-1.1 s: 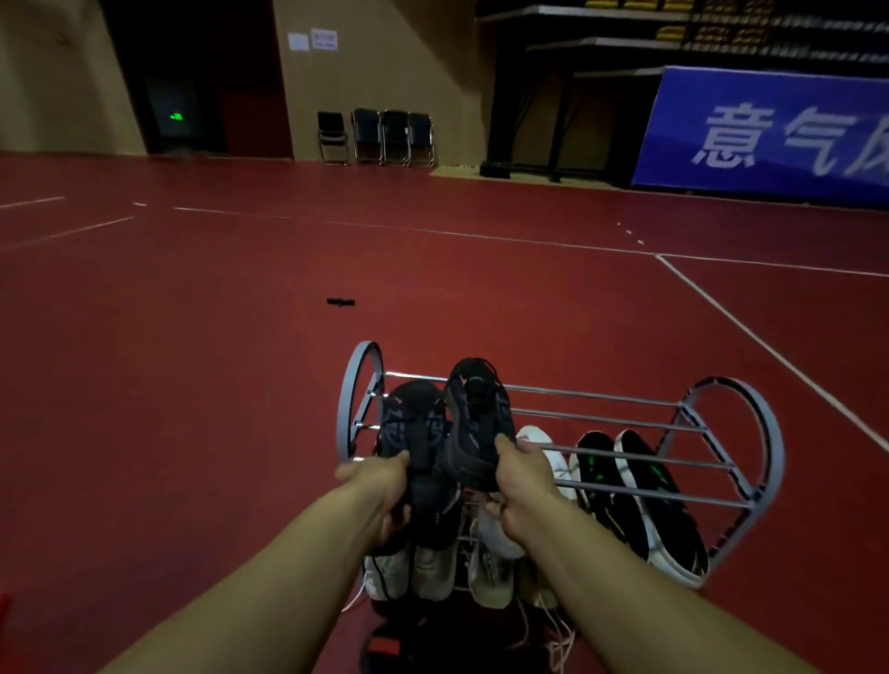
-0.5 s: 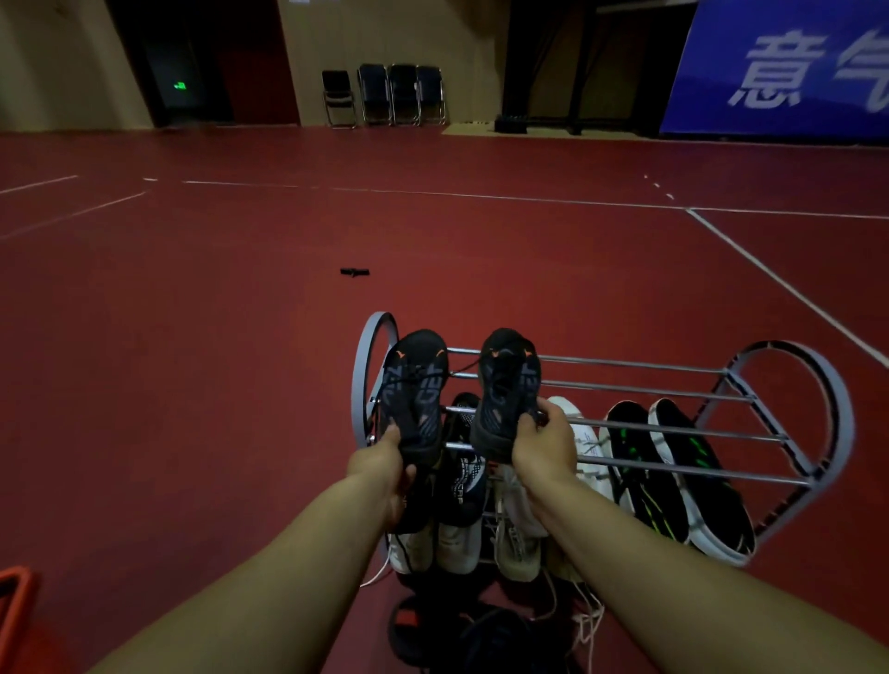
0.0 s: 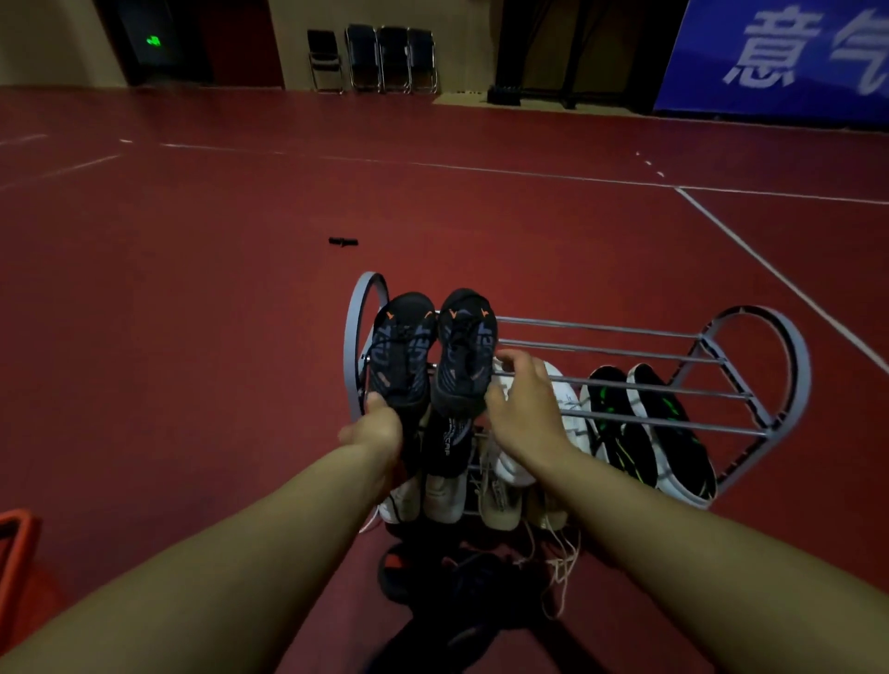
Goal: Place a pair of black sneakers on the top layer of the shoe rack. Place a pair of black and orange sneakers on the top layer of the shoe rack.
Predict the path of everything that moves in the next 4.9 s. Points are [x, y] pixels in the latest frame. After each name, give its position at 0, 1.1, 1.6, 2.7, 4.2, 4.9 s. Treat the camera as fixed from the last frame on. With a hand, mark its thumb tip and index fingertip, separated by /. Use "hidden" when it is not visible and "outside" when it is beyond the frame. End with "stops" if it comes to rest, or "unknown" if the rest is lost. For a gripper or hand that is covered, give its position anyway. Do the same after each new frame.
black and orange sneaker: [424, 577] [424, 577] [374, 573] [404, 640] [429, 610] [540, 396]
black and orange sneaker: [500, 591] [500, 591] [500, 591] [500, 591] outside [624, 376]
left hand: [373, 380]/[377, 429] [393, 574]/[401, 566] [348, 533]/[364, 532] [384, 567]/[380, 538] [436, 564]/[415, 585] [517, 434]/[527, 446]
right hand: [492, 376]/[497, 349] [394, 664]/[397, 642] [406, 522]/[431, 506] outside outside [672, 367]/[643, 420]

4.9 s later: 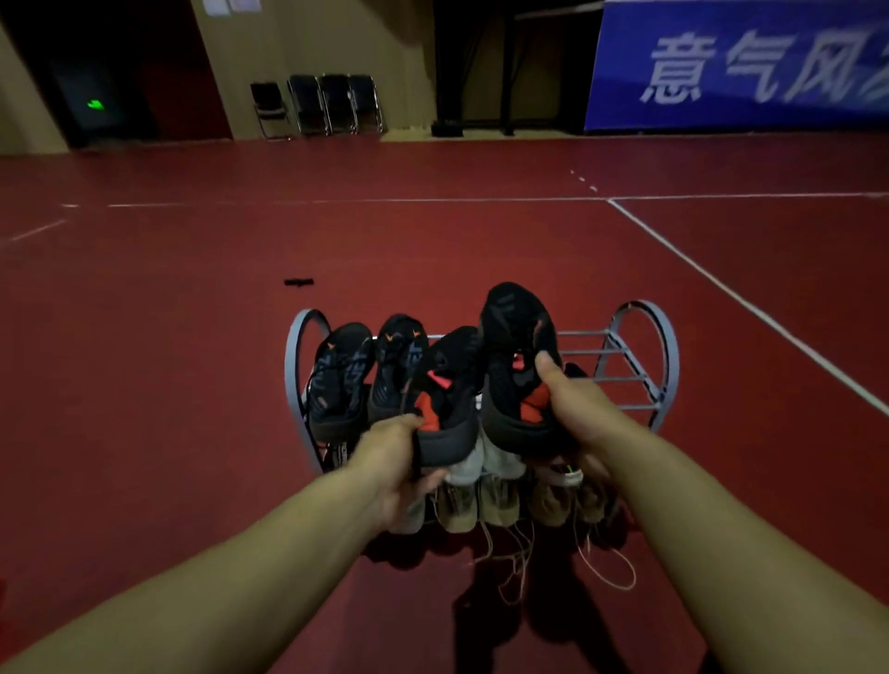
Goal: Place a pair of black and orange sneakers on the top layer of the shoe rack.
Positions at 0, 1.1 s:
black and orange sneaker: [444, 393] [455, 344]
left hand: [423, 425]/[429, 433] [432, 389]/[469, 410]
right hand: [537, 355]/[525, 400] [548, 367]/[566, 368]

